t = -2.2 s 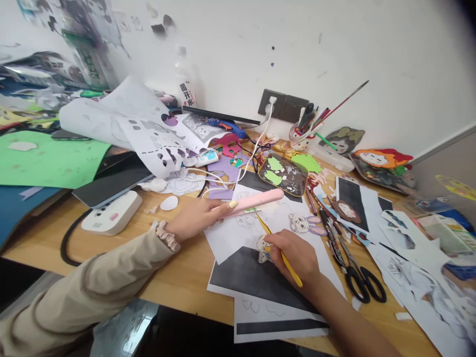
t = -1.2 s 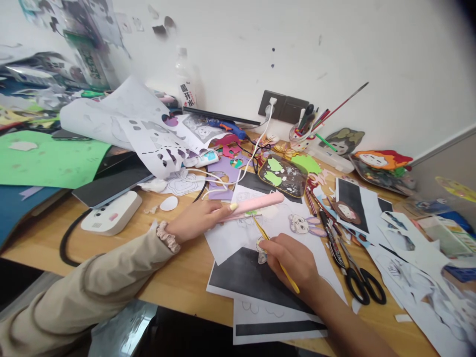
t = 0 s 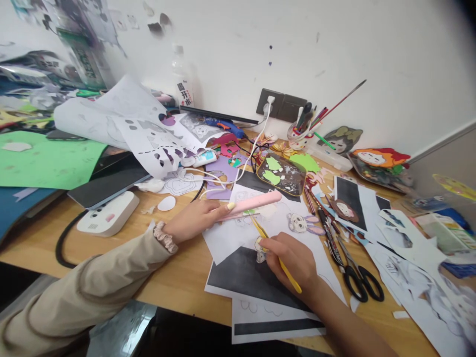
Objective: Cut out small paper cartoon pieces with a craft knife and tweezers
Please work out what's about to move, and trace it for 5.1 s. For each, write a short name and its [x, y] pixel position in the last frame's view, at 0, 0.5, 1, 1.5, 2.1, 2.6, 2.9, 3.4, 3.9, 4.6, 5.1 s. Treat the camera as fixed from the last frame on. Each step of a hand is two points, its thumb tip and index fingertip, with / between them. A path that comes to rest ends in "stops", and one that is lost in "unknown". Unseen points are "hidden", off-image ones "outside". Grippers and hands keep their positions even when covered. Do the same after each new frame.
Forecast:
yellow tweezers: [277, 255] [276, 251] [279, 251] [288, 252] [285, 251] [283, 249] [284, 249] [284, 250] [281, 249] [285, 246] [280, 251]
right hand: [270, 248]/[261, 245] [272, 246]/[261, 243] [274, 245]/[264, 245] [282, 243]/[275, 242] [281, 242]/[274, 240] [280, 240]/[273, 237] [281, 240]/[274, 237] [278, 242]/[271, 238] [277, 241]/[269, 233] [281, 238]/[277, 228] [275, 243]/[267, 235]

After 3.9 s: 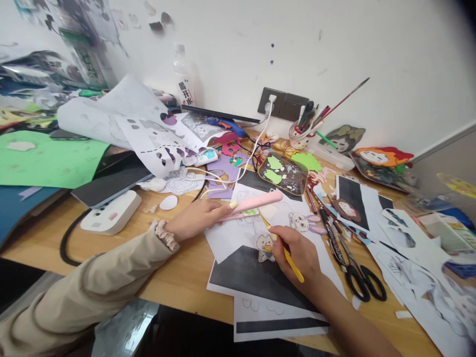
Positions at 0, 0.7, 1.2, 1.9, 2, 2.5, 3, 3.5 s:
yellow tweezers: [283, 248] [287, 245] [282, 250] [282, 250] [279, 251] [274, 253] [275, 259] [313, 260]
right hand: [279, 241]/[271, 232] [283, 237]/[279, 227] [277, 242]/[269, 234] [277, 242]/[267, 238] [275, 245]/[265, 240] [268, 247]/[258, 242] [270, 251]/[260, 249] [306, 249]/[300, 245]

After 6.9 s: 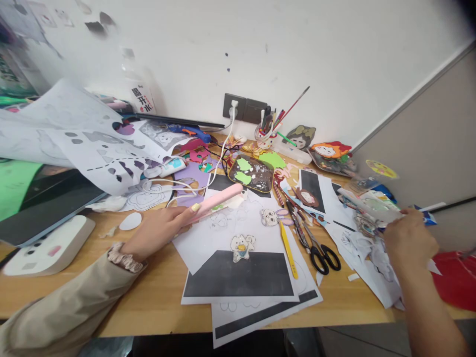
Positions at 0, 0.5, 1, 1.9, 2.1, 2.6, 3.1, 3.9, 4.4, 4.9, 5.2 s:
pink hair straightener: [213, 202] [213, 201] [213, 201] [204, 192] stops
small green paper piece: [216, 208] [217, 207] [217, 207] [212, 197] stops
clear plastic case with cartoon print: hidden hidden hidden [288, 201] [284, 199] [288, 200] [278, 200] [288, 204] [287, 209] [294, 207] [286, 220]
left hand: [198, 210]/[192, 225] [196, 209]/[189, 227] [195, 209]/[187, 228] [189, 200]/[179, 223] stops
right hand: [398, 218]/[403, 209] [356, 220]/[371, 223] unknown

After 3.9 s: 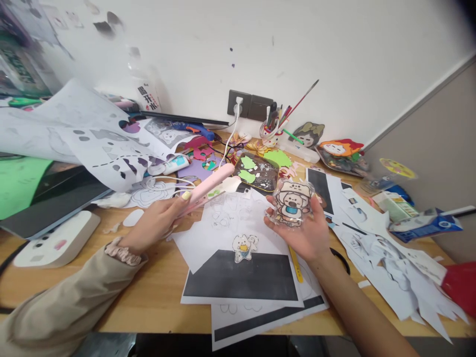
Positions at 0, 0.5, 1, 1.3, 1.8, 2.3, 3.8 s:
clear plastic case with cartoon print: [292, 203] [292, 209] [299, 207] [290, 221] [275, 273] stops
right hand: [316, 194]/[282, 188] [317, 194]/[280, 189] [322, 190]/[285, 191] [290, 209]/[285, 201] [277, 230]/[276, 228] [276, 225]/[276, 213] [254, 246]/[253, 233]

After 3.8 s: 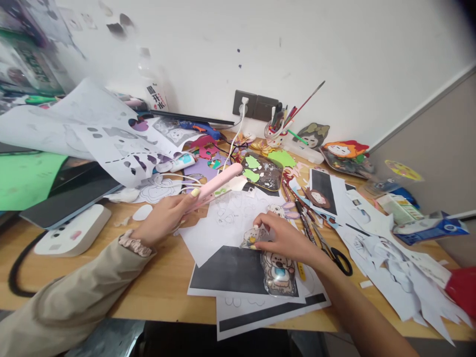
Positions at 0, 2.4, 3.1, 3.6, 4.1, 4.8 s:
small white bear cutout with yellow and blue details: [254, 239] [278, 262] stops
blue-haired girl cutout: hidden hidden hidden hidden [388, 179] [272, 224]
white paper sheet with cut-out holes: [362, 213] [371, 209] [377, 202] [370, 203] [349, 212] [349, 212]
right hand: [259, 243]/[257, 230] [368, 196]/[382, 198] [396, 184]/[403, 186] [386, 185]/[390, 183] [402, 179]/[401, 177] [282, 211]/[279, 207]

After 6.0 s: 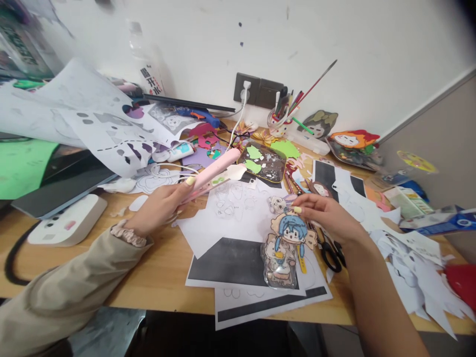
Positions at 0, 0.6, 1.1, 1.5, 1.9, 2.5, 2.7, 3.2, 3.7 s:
purple-eared rabbit cutout: [280, 204] [280, 204] [282, 205] [285, 201] [298, 242] [281, 261] stops
blue-haired girl cutout: [292, 233] [330, 198] stops
right hand: [299, 209]/[295, 206] [335, 191]/[333, 192] [298, 207]/[297, 203] [304, 200]/[307, 199] [308, 213]/[309, 208] [296, 216]/[295, 214] [324, 199]/[323, 202] [291, 293]/[309, 235] [283, 284]/[298, 232]

